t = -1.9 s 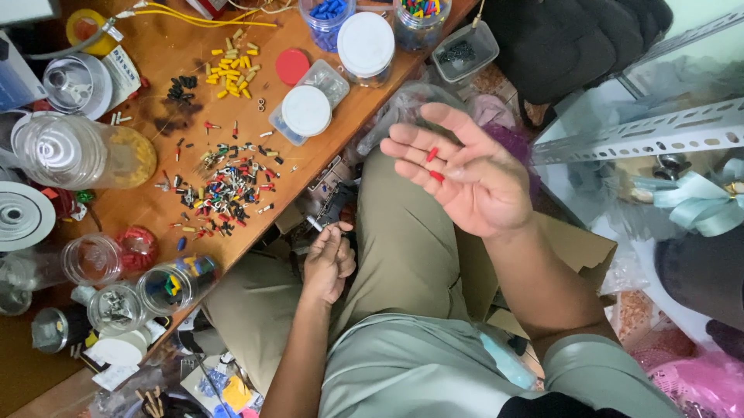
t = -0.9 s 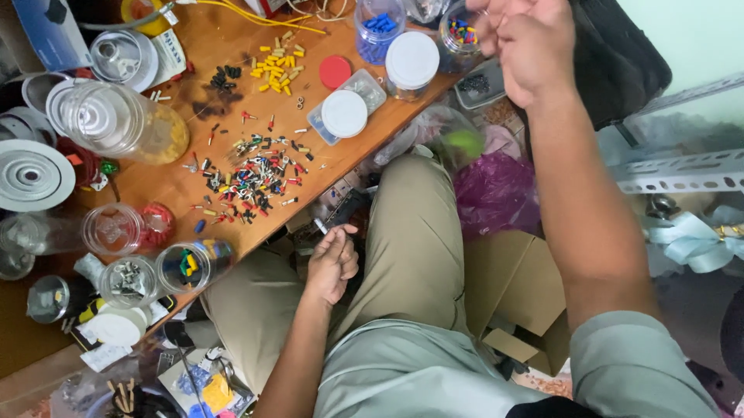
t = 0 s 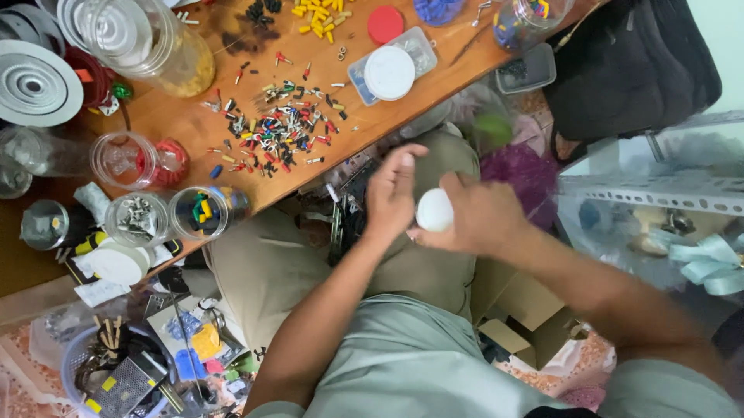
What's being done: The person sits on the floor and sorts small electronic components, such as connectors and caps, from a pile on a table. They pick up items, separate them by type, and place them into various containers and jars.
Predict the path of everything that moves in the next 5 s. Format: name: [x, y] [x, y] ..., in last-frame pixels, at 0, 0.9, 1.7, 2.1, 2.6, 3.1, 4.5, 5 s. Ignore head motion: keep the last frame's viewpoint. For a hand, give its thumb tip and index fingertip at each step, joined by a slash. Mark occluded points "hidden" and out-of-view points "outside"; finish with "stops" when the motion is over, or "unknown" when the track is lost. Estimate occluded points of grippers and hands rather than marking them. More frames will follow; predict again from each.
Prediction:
clear jar of multicolored caps: [442, 214] [435, 206] [420, 244] [422, 243] [439, 236] [423, 232] [470, 33] [470, 33]
white jar lid: [435, 210] [471, 191] [435, 258] [437, 288] [524, 240] [466, 240] hidden outside
left hand: [405, 158]/[425, 150] [385, 205]/[403, 239] [410, 213]/[421, 248] [412, 214]/[423, 257] [402, 209]/[408, 253] [393, 202]/[405, 241] [326, 201]/[331, 227] [307, 200]/[321, 219]
right hand: [417, 237]/[450, 192] [453, 210]/[473, 165] [450, 273]/[405, 261] [460, 351]/[421, 262] [536, 294]/[510, 186] [427, 269]/[426, 201] unknown

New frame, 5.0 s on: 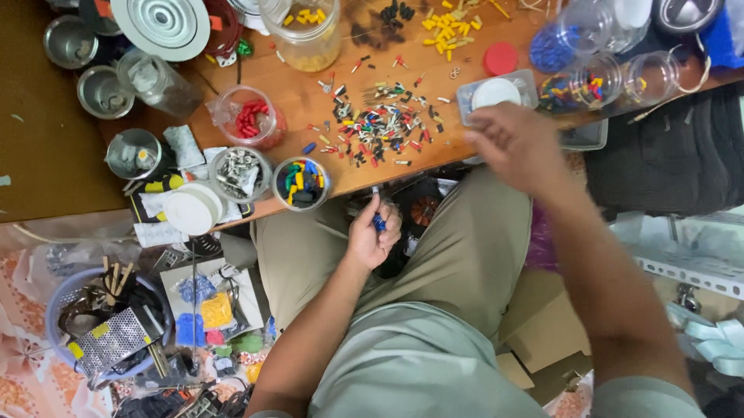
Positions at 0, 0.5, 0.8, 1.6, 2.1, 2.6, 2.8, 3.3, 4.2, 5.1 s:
handful of blue ferrules: [379, 222] [378, 212] [382, 217] [384, 204] [381, 197] [389, 180] [383, 190] [380, 190] [371, 186] [375, 198]
left hand: [375, 194]/[384, 216] [367, 194]/[400, 187] [379, 201]/[409, 199] [377, 179]/[410, 173] [370, 168]/[404, 163] [378, 153]/[405, 141] [370, 164]/[402, 153] [368, 163]/[399, 154] [356, 160]/[383, 149] [354, 174]/[388, 161]
right hand: [476, 127]/[474, 118] [406, 118]/[405, 110] [402, 108]/[403, 108] [406, 113]/[410, 101] [411, 109]/[421, 101] [388, 126]/[383, 118] [375, 121]/[372, 116] [377, 128]/[380, 121] [377, 147]/[381, 135] [369, 122]/[374, 109]

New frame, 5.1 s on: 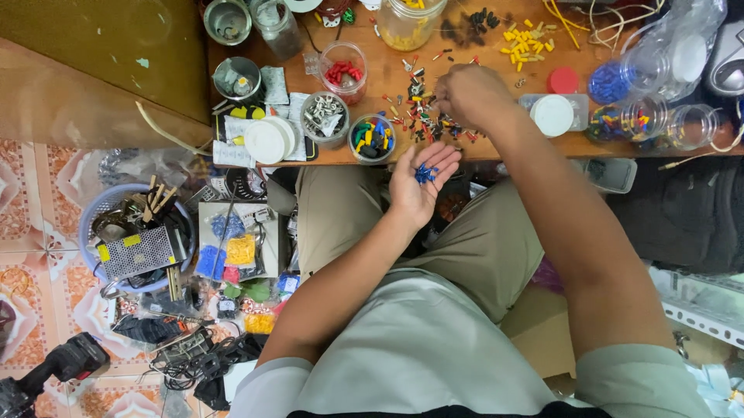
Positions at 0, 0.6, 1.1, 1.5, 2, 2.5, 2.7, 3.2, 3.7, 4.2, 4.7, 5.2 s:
white round lid: [551, 115] [551, 115] [551, 115] [551, 109] [564, 51] [562, 60] stops
clear plastic compartment box: [555, 113] [555, 113] [555, 113] [555, 113] [555, 113] [544, 126] [543, 129] [550, 133] [553, 134] [565, 133] [580, 136] [590, 134]
handful of blue ferrules: [424, 174] [421, 178] [425, 178] [418, 191] [406, 206] hidden hidden hidden hidden hidden [532, 112] [527, 112]
left hand: [413, 147]/[444, 144] [408, 151]/[441, 148] [420, 148]/[445, 144] [416, 164]/[444, 165] [408, 179]/[419, 190] [436, 175]/[440, 197] [448, 178]/[457, 194] [498, 150]/[511, 150] [508, 148]/[521, 148] [523, 119]/[532, 136] [526, 87]/[549, 114] [515, 91]/[546, 105]
right hand: [436, 107]/[441, 98] [437, 113]/[443, 107] [476, 143]/[479, 114] [535, 120]/[553, 80] [548, 107]/[553, 74] [531, 156]/[546, 113] [535, 166]/[550, 119] [536, 157]/[546, 133] [553, 153]/[554, 133] [583, 139]/[577, 124] [597, 137]/[591, 121] [603, 133]/[596, 119]

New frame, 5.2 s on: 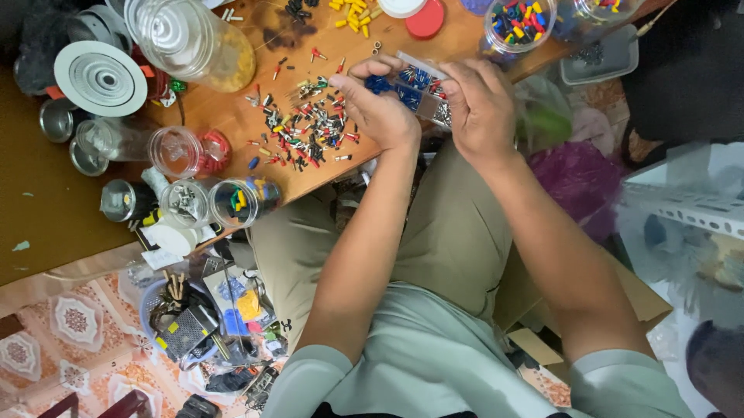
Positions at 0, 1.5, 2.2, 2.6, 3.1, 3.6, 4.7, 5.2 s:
handful of blue ferrules: [379, 85] [402, 88] stops
left hand: [333, 82]/[383, 73] [356, 95]/[401, 58] [324, 138]/[326, 131] [328, 146]/[325, 135] [330, 151]/[325, 138] [331, 147]/[326, 146] [323, 137]/[322, 138] [396, 86]/[397, 86]

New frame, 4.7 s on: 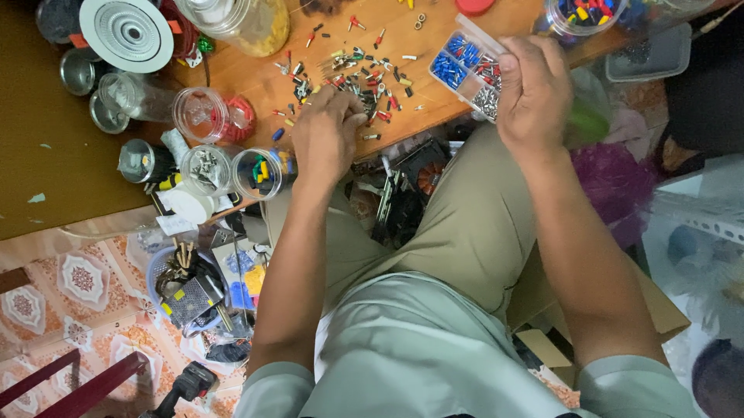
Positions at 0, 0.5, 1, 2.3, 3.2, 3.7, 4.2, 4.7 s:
clear plastic compartment box: [471, 75] [477, 74] [477, 72] [496, 62] stops
small red ferrule connector: hidden hidden hidden [364, 124] [361, 151] hidden hidden hidden
left hand: [359, 116]/[358, 117] [444, 68]/[445, 68] [400, 185]/[399, 177] [369, 196]/[363, 187] [352, 166]/[355, 154] [353, 182]/[371, 166] [340, 176]/[351, 180] [336, 188]/[346, 181]
right hand: [510, 55]/[506, 38] [502, 62]/[501, 41] [458, 109]/[471, 75] [376, 125]/[374, 109] [366, 152]/[367, 146] [393, 101]/[391, 95] [377, 84]/[373, 78] [359, 82]/[356, 77]

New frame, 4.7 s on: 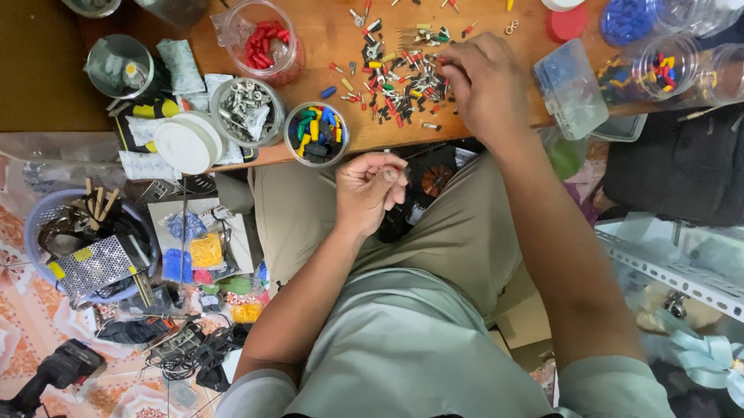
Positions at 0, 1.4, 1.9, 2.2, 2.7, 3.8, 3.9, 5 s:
left hand: [396, 169]/[403, 165] [226, 32]/[238, 11] [239, 34]/[253, 27] [239, 31]/[255, 22] [249, 35]/[264, 25] [447, 184]/[452, 178] [439, 185]/[443, 181] [400, 203]/[397, 200]
right hand: [446, 64]/[445, 57] [485, 125]/[479, 116] [484, 151]/[490, 148] [483, 154]/[488, 148] [479, 157]/[482, 150] [447, 183]/[460, 155] [438, 185]/[446, 158] [399, 67]/[399, 60]

